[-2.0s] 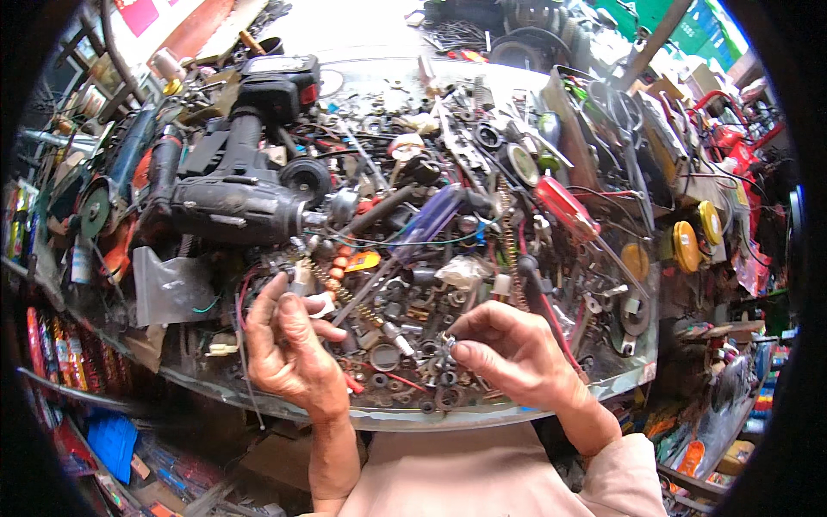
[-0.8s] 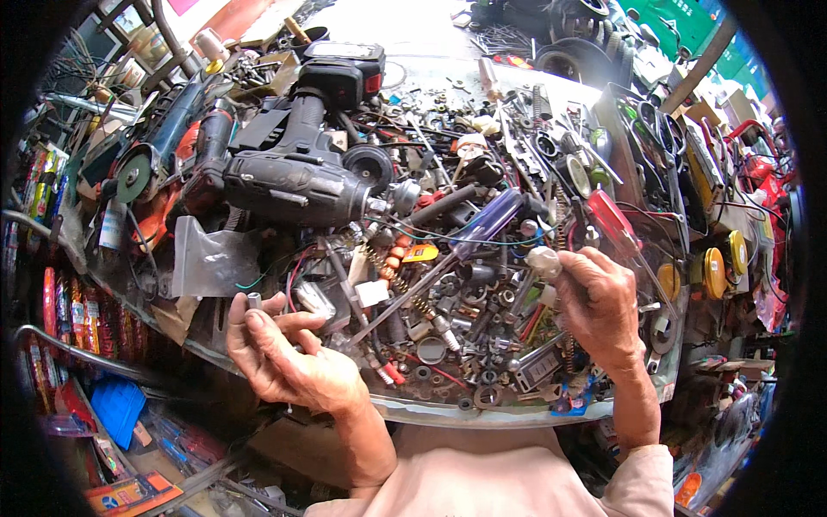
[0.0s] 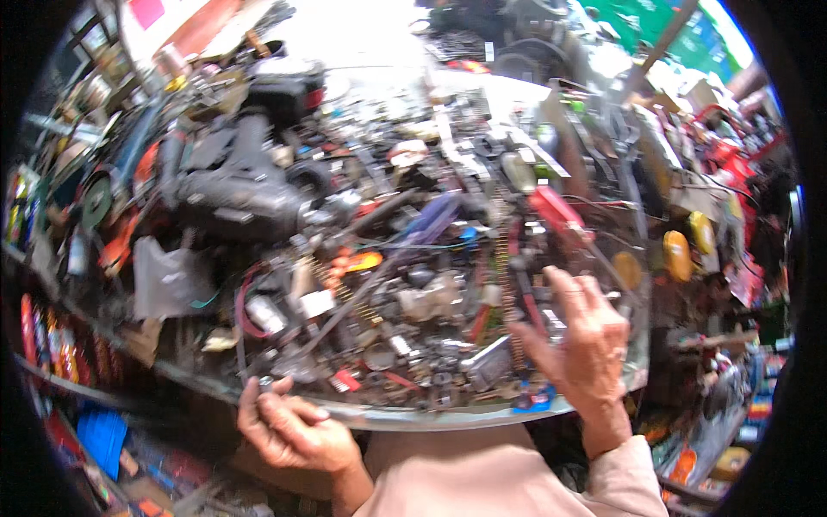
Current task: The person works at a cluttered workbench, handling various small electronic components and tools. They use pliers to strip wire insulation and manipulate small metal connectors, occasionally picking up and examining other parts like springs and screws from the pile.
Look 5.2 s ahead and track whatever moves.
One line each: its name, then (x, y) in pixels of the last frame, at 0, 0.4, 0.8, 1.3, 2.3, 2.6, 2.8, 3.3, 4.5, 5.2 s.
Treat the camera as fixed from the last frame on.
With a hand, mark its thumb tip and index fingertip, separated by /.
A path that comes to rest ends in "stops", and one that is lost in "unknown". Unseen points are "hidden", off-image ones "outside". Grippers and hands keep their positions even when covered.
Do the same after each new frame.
small silver metal sleeve: (266, 384) hidden hidden hidden hidden hidden hidden hidden (363, 236) (352, 235)
red-handled long screwdriver: (579, 231) (579, 231) (579, 231) (579, 231) (579, 231) (579, 231) (579, 231) (579, 231) (590, 249) (523, 263)
red cable with black rubber boots: (527, 291) (528, 296) (545, 295) (580, 268) (471, 263) (517, 270) stops
long coil spring: (507, 297) (507, 297) (507, 297) (507, 297) (464, 228) (493, 243) stops
blue-handled long screwdriver: (413, 238) (413, 238) (416, 212) (395, 224) stops
left hand: (258, 398)/(249, 375) (462, 316)/(473, 299) (424, 243)/(446, 217) (463, 290)/(505, 255) (396, 278)/(427, 255) (410, 277)/(435, 260) (400, 279)/(431, 262) (405, 266)/(431, 242) (369, 231)/(349, 193) (358, 233)/(341, 195)
right hand: (522, 325)/(552, 271) (528, 331)/(549, 310) (551, 321)/(564, 306) (587, 297)/(580, 284) (434, 317)/(464, 290) (549, 266)/(567, 244) (573, 264)/(584, 244) (542, 262)/(544, 248) (593, 287)/(602, 273) (493, 324)/(500, 300)

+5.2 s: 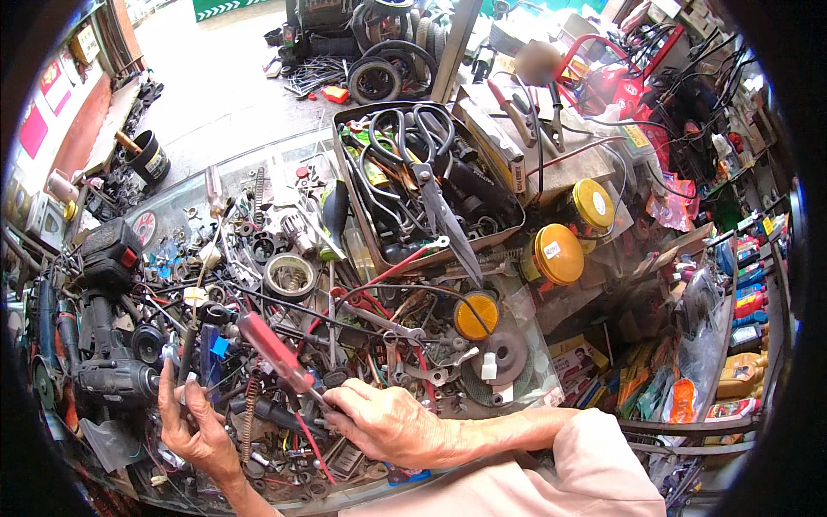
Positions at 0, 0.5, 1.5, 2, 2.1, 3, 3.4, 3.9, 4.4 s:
small silver metal sleeve: (185, 388) (191, 387) (196, 386) (188, 389) (187, 390) (180, 390) (264, 419) (366, 422) (218, 361)
silver open-end wrench: (384, 323) (384, 323) (384, 323) (384, 323) (339, 347) (384, 300) stops
left hand: (188, 384)/(163, 359) (192, 384)/(168, 359) (197, 384)/(175, 361) (191, 386)/(168, 362) (191, 387)/(168, 363) (188, 389)/(162, 370) (246, 417)/(252, 403) (367, 429)/(354, 381) (224, 371)/(207, 345)
right hand: (330, 422)/(328, 398) (372, 384)/(382, 340) (346, 455)/(310, 423) (365, 429)/(349, 401) (370, 425)/(353, 398) (482, 296)/(476, 279) (494, 319)/(500, 288) (396, 430)/(391, 412) (286, 355)/(309, 317)

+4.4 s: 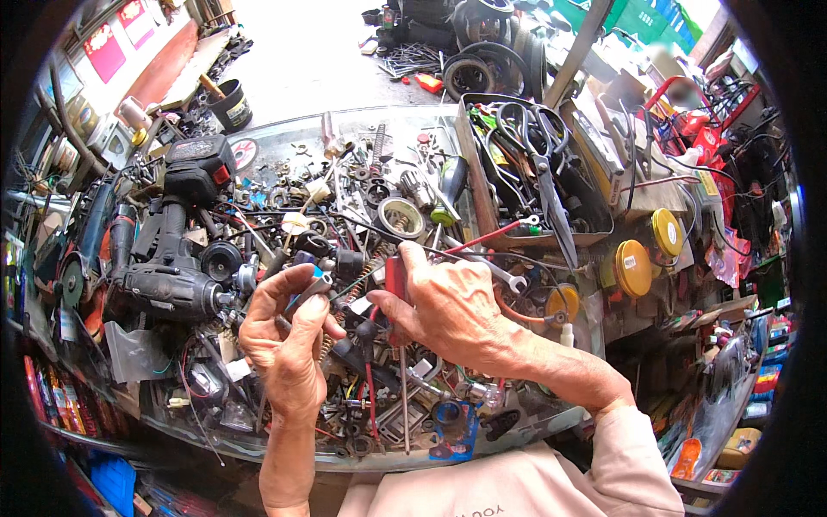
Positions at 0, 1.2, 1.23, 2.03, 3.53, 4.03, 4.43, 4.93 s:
small silver metal sleeve: (314, 287) (331, 296) (320, 301) (332, 317) (420, 366) (395, 364) (376, 362) (413, 395)
red-handled long screwdriver: (399, 331) (514, 323) (523, 316) (524, 333) (546, 330) (537, 317) (528, 321) (515, 319)
long metal bolt: hidden hidden hidden hidden hidden (439, 335) (416, 346) (456, 382)
left hand: (319, 298)/(306, 269) (309, 292)/(327, 281) (314, 296)/(332, 282) (299, 301)/(342, 309) (421, 365)/(423, 337) (429, 360)/(424, 357) (397, 357)/(392, 357) (438, 395)/(433, 387)
right hand: (380, 300)/(411, 270) (520, 340)/(520, 302) (530, 340)/(533, 294) (535, 357)/(531, 315) (543, 364)/(543, 329) (521, 343)/(531, 312) (517, 340)/(526, 310) (498, 397)/(497, 348)

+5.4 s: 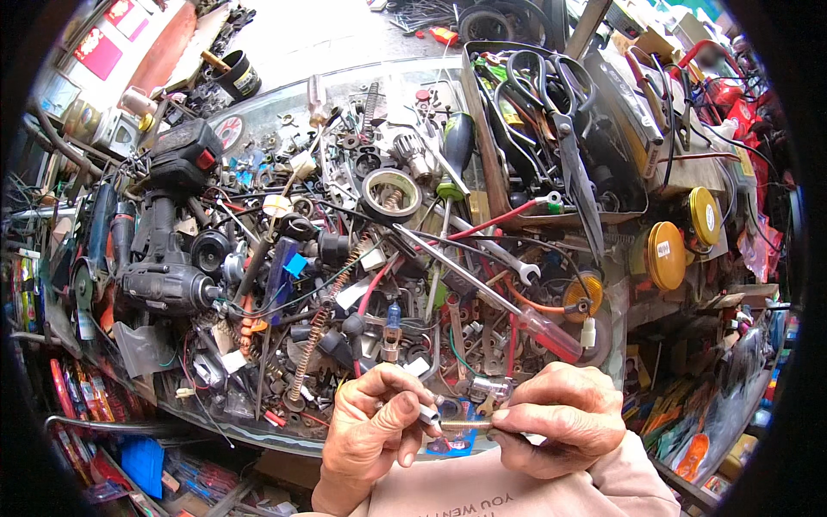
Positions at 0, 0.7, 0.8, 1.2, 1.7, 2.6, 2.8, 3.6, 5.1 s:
small silver metal sleeve: (425, 414) (420, 449) (420, 457) (431, 465) (427, 459) (421, 449) (421, 450) (422, 434) (436, 414)
long metal bolt: (468, 424) (457, 446) (456, 452) (474, 459) (466, 452) (464, 441) (464, 443) (461, 429) (473, 400)
left hand: (408, 397)/(420, 394) (440, 446)/(429, 426) (441, 456)/(431, 434) (447, 465)/(440, 450) (444, 457)/(437, 439) (439, 445)/(428, 427) (440, 445)/(429, 428) (442, 432)/(432, 414) (445, 412)/(449, 383)
right hand: (496, 430)/(492, 416) (478, 446)/(465, 432) (474, 453)/(464, 436) (475, 472)/(473, 435) (476, 465)/(473, 429) (476, 453)/(475, 412) (479, 453)/(479, 419) (467, 438)/(480, 418) (484, 404)/(489, 371)

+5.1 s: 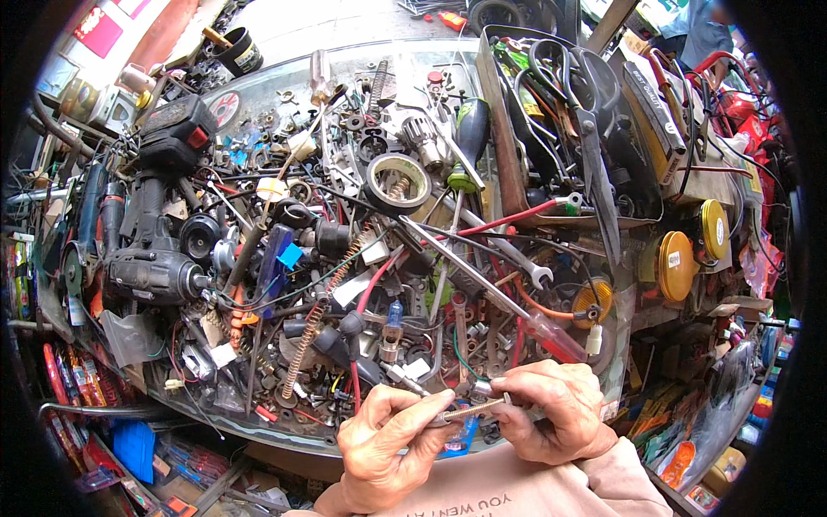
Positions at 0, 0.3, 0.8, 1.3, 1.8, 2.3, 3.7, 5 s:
small silver metal sleeve: (435, 420) (432, 421) (439, 438) (432, 430) (432, 428) (424, 430) hidden hidden
red cable with black rubber boots: (353, 345) (353, 345) (353, 345) (353, 345) (353, 345) (353, 345) (388, 266) (299, 283)
long coil spring: (314, 315) (314, 315) (314, 315) (314, 315) (314, 315) (314, 315) (346, 262) (271, 276)
long metal bolt: (476, 408) (471, 413) (475, 429) (472, 416) (468, 416) (465, 413) (488, 356) hidden
left hand: (445, 417)/(451, 390) (451, 423)/(451, 395) (459, 439)/(461, 416) (454, 431)/(456, 407) (454, 427)/(456, 406) (448, 425)/(450, 403) (379, 312)/(381, 293) (356, 384)/(356, 341)
right hand: (486, 412)/(495, 380) (483, 429)/(484, 396) (482, 432)/(494, 416) (480, 429)/(485, 396) (479, 420)/(484, 397) (477, 417)/(487, 396) (498, 374)/(508, 350) (451, 379)/(428, 341)

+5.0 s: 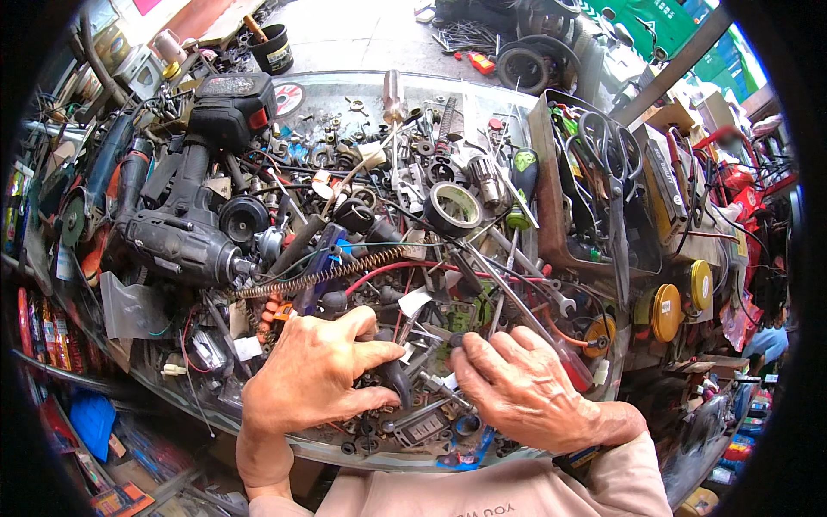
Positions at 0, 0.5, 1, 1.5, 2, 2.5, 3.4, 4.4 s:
long metal bolt: hidden hidden (437, 330) (419, 353) (403, 374) (419, 356) (543, 348) (458, 365)
black angled spark plug cap: (392, 372) (382, 379) (372, 404) (371, 398) (378, 394) (375, 395) (400, 379) (400, 379)
left hand: (391, 391)/(400, 349) (370, 384)/(372, 358) (375, 382)/(366, 368) (363, 381)/(356, 366) (366, 378)/(362, 363) (378, 371)/(370, 357) (365, 334)/(384, 320) (319, 277)/(360, 263)
right hand: (480, 392)/(465, 356) (467, 397)/(446, 359) (453, 400)/(432, 367) (507, 365)/(498, 335) (436, 429)/(417, 406) (444, 391)/(439, 365) (546, 361)/(540, 312) (481, 387)/(471, 390)

